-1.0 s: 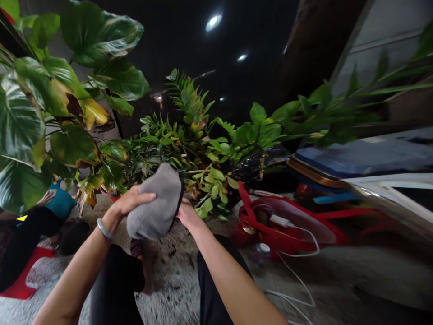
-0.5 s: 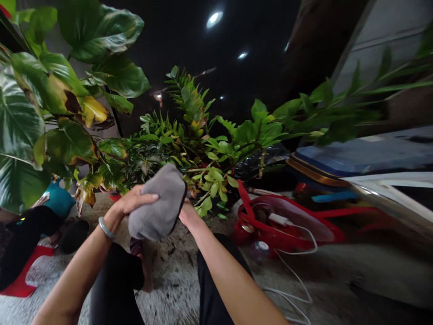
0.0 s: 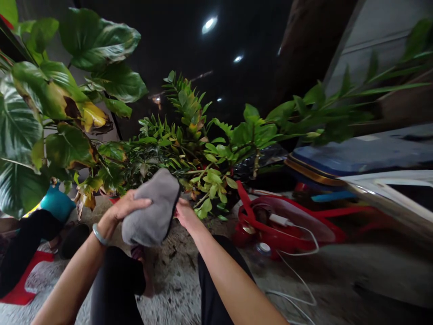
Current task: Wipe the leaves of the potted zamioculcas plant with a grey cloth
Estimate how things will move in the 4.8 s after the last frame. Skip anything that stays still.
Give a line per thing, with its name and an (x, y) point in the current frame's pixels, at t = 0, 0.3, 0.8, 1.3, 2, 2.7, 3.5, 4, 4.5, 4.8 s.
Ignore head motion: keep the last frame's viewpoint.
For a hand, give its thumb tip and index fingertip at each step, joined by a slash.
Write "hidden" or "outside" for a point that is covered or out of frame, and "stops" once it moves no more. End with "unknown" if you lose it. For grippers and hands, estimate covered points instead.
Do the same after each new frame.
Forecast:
grey cloth: (154, 209) (147, 199) (131, 195) (118, 184) (137, 213) (138, 232) (152, 168) (149, 178) (150, 191) (151, 225)
left hand: (152, 202)/(154, 200) (146, 195)/(148, 194) (130, 193)/(132, 193) (119, 186)/(121, 186) (136, 205)/(136, 204) (137, 219)/(141, 216) (152, 171)/(152, 169) (147, 175)/(150, 173) (148, 189)/(150, 187) (157, 220)/(156, 216)

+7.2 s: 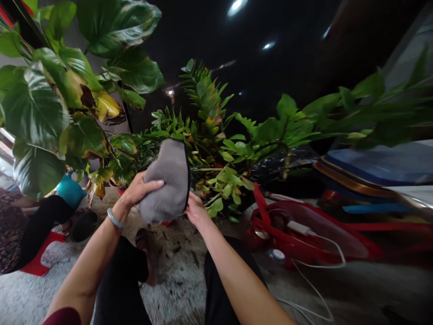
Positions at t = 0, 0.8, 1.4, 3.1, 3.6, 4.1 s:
grey cloth: (167, 183) (161, 201) (148, 217) (139, 232) (137, 230) (134, 232)
left hand: (164, 185)/(164, 182) (166, 198)/(164, 194) (148, 208)/(149, 208) (135, 221)/(139, 217) stops

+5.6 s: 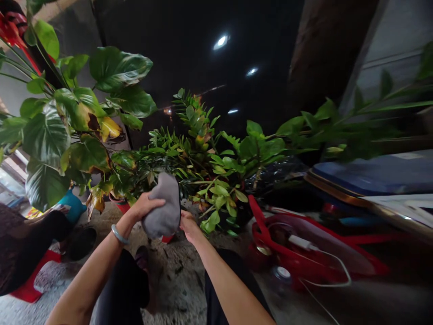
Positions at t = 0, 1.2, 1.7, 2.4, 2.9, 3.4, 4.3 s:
grey cloth: (163, 208) (141, 240) (135, 228) (138, 237) (142, 186) (140, 190) (155, 200)
left hand: (165, 200)/(163, 198) (141, 233)/(143, 230) (134, 214)/(136, 212) (138, 233)/(141, 228) (140, 188)/(140, 186) (141, 191)/(139, 187) (155, 193)/(158, 192)

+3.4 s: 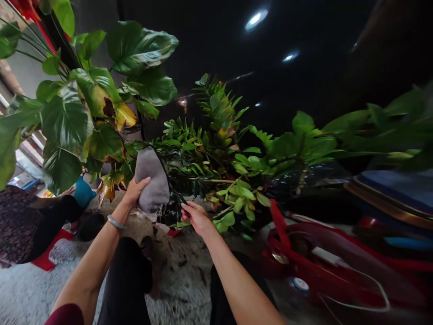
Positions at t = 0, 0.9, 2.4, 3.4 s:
grey cloth: (152, 182) (169, 194) (166, 212) (171, 221)
left hand: (154, 183)/(151, 179) (169, 187)/(171, 186) (165, 202)/(166, 201) (172, 210)/(172, 209)

